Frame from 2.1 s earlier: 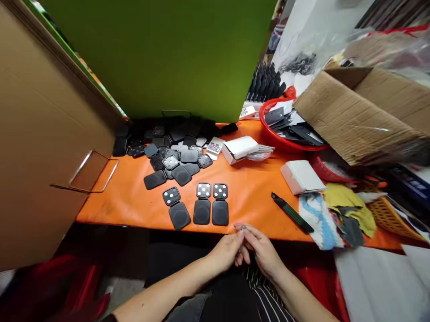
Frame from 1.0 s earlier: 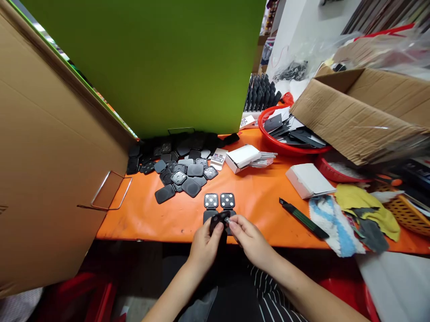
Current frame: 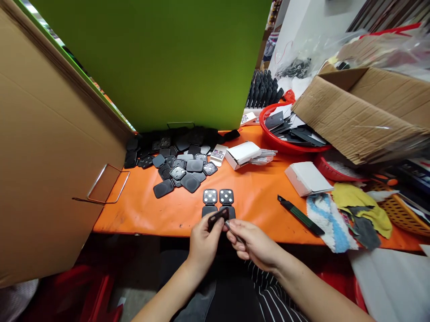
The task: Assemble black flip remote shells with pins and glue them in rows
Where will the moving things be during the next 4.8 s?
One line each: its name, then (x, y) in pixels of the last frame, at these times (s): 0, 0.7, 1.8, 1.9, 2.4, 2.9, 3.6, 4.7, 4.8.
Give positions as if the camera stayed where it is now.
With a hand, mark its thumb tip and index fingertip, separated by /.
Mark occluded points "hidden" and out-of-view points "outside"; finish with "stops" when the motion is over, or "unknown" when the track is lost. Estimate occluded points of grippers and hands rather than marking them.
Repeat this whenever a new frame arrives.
black flip shell with white dots: (218, 217) (245, 236) (235, 210) stops
black flip shell with white dots: (191, 182) (191, 182) (191, 182) (189, 183) (189, 188) (216, 211) (211, 209) (221, 221) (221, 223)
small metal pin tool: (227, 224) hidden (248, 209) (254, 209) (257, 206) (220, 208) hidden hidden hidden
left hand: (222, 219)/(225, 216) (243, 236)/(251, 229) (192, 190)/(185, 184) (192, 185)/(178, 179) (192, 186)/(192, 180) (219, 225)/(222, 205) (216, 225)/(213, 199) (225, 233)/(223, 209) (225, 233)/(223, 210)
right hand: (229, 221)/(228, 230) (251, 220)/(250, 232) (244, 208)/(246, 209) (245, 207)/(248, 211) (258, 206)/(253, 208) (221, 211)/(220, 215) (214, 214)/(211, 218) (228, 215)/(224, 225) (227, 213)/(223, 224)

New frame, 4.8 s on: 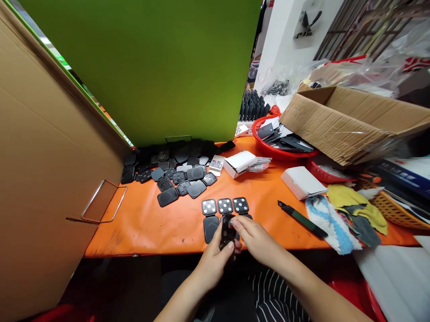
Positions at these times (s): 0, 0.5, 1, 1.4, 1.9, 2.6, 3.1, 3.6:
black flip shell with white dots: (228, 232) (226, 229) (222, 228) (225, 231) (215, 227) (224, 231) (222, 238) (228, 256)
left hand: (234, 242)/(228, 219) (230, 243)/(226, 217) (227, 233)/(226, 219) (225, 244)/(230, 224) (219, 228)/(223, 221) (220, 237)/(227, 224) (223, 241)/(231, 230) (227, 264)/(239, 256)
right hand: (234, 220)/(230, 233) (230, 228)/(227, 234) (228, 223)/(224, 231) (225, 229)/(225, 235) (224, 220)/(224, 232) (230, 222)/(228, 235) (226, 227)/(230, 242) (231, 237)/(231, 252)

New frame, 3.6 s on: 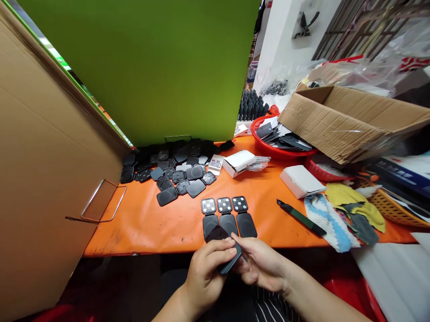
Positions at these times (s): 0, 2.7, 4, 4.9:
black flip shell with white dots: (227, 252) (195, 223) stops
small roll of white tape: hidden (355, 162) (245, 222) (242, 224)
right hand: (229, 234)/(230, 249) (361, 162)/(357, 169) (252, 220)/(241, 214) (250, 229)/(246, 229)

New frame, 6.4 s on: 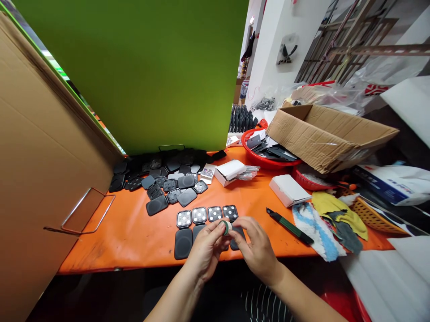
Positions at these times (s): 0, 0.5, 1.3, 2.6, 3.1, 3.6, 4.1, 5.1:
right hand: (235, 231)/(231, 229) (235, 231)/(231, 233) (235, 231)/(231, 231) (237, 230)/(234, 233) (231, 228)/(228, 220) (230, 230)/(224, 228) (230, 236)/(223, 231) (225, 231)/(217, 229)

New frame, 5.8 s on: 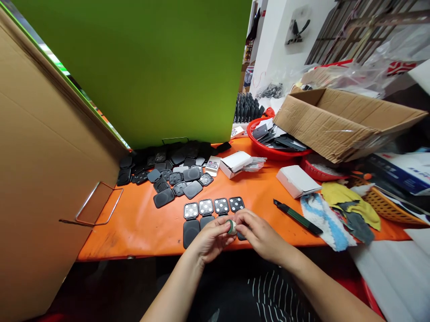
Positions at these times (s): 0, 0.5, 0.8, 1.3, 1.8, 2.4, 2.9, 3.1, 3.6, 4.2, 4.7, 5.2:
small roll of white tape: (231, 227) (233, 222) (240, 230) (245, 234) (255, 230) (259, 226) (257, 223) (259, 223) (253, 220) (251, 222) (248, 220) (246, 219)
black and green utility knife: (298, 217) (298, 217) (298, 217) (298, 217) (298, 217) (298, 217) (298, 217) (296, 215) (289, 241) (294, 245) (288, 241) (284, 238)
left hand: (233, 223)/(236, 219) (231, 218)/(232, 216) (237, 229)/(244, 230) (243, 236)/(248, 231) (250, 232)/(261, 237) (267, 225)/(268, 230) (264, 224)/(263, 229) (264, 226)/(259, 229) (254, 223)/(255, 228) (254, 222)/(252, 227) (249, 219)/(248, 222) (248, 218)/(244, 224)
right hand: (238, 225)/(236, 231) (243, 222)/(237, 222) (243, 217)/(243, 218) (250, 221)/(247, 209) (262, 216)/(261, 207) (268, 243)/(260, 237) (287, 240)/(278, 231) (293, 217)/(293, 210) (290, 248)/(282, 229) (291, 234)/(286, 245) (292, 246)/(284, 246) (295, 251)/(281, 235)

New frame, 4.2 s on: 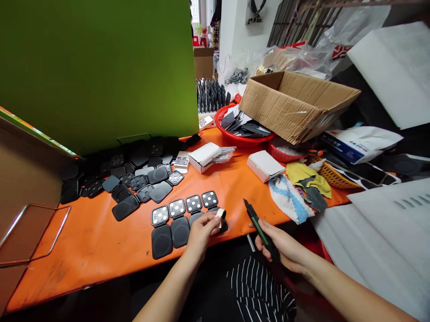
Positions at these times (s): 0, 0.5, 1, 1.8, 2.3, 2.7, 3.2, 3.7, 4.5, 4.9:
small roll of white tape: (220, 217) (217, 216) (213, 215) (218, 217) (218, 218) (219, 219) (219, 220) (214, 224) (205, 227) (207, 227)
black and green utility knife: (261, 231) (254, 229) (252, 226) (250, 220) (250, 220) (251, 220) (252, 220) (253, 206) (244, 227) (244, 226)
left hand: (222, 217)/(222, 222) (217, 216)/(217, 218) (215, 215)/(213, 221) (224, 222)/(216, 227) (223, 222)/(215, 225) (222, 223)/(214, 226) (220, 226)/(212, 226) (214, 234)/(205, 234) (210, 238)/(204, 241) (212, 238)/(205, 242)
right hand: (257, 221)/(255, 232) (257, 235)/(251, 235) (262, 237)/(249, 224) (259, 226)/(242, 220) (260, 226)/(242, 220) (261, 225)/(244, 221) (263, 225)/(246, 219) (275, 213)/(264, 199) (258, 231)/(239, 228) (257, 230)/(238, 227)

